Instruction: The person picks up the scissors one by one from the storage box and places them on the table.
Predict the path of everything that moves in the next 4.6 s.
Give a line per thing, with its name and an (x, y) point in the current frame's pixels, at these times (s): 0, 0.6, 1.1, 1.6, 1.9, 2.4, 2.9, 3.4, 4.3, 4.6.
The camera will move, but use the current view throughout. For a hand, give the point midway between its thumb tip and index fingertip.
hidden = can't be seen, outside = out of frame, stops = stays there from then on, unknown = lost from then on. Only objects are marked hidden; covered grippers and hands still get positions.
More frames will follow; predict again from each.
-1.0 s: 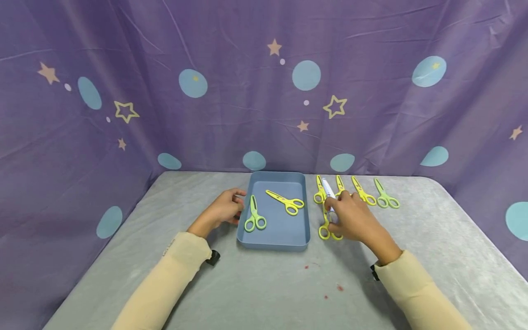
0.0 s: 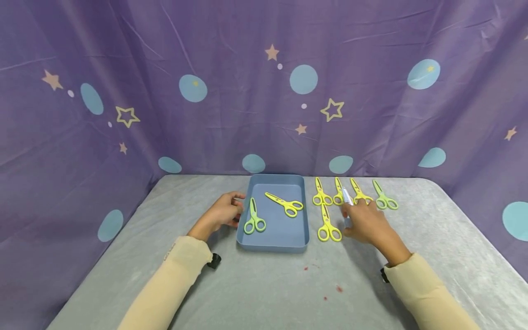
light blue scissors: (351, 204) (349, 213) (349, 219) (348, 220) (349, 221) stops
right hand: (340, 225) (340, 233) (340, 236) (339, 236) (340, 236) (339, 236) (331, 219) (311, 202) (272, 206) (264, 208)

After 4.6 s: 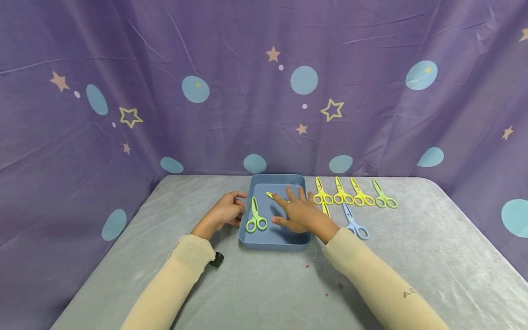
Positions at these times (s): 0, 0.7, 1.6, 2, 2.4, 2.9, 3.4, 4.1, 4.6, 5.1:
right hand: (266, 207) (259, 210) (256, 212) (264, 211) (264, 214) (255, 212) (247, 219) (248, 224) (248, 228) (251, 228)

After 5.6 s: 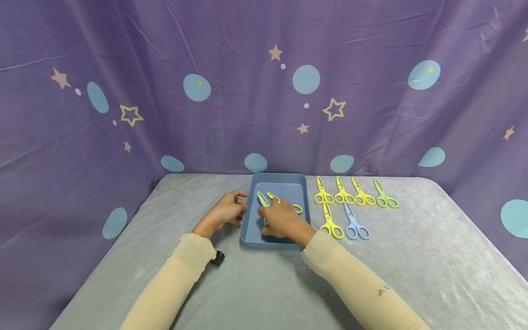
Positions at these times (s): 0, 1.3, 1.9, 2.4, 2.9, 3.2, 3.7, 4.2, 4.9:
light green scissors: (266, 208) (292, 198) (306, 197) (318, 196) (333, 200) (343, 200) (358, 203) (369, 206) (374, 216)
right hand: (256, 226) (281, 214) (294, 215) (307, 214) (320, 216) (331, 217) (346, 221) (355, 223) (365, 233)

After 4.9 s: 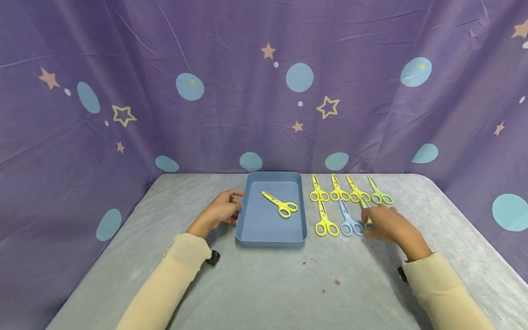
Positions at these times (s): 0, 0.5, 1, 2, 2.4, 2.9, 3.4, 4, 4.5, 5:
right hand: (360, 230) (360, 234) (355, 229) (316, 197) (297, 195) (276, 198) unknown

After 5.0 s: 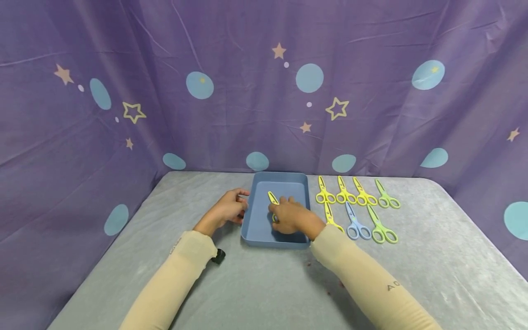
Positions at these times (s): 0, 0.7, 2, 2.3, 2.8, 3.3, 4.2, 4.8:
yellow scissors: (277, 206) (278, 206) (283, 193) (289, 192) (306, 190) (332, 193) (377, 201) (397, 209)
right hand: (266, 219) (266, 222) (272, 213) (277, 210) (295, 208) (320, 210) (362, 221) (382, 229)

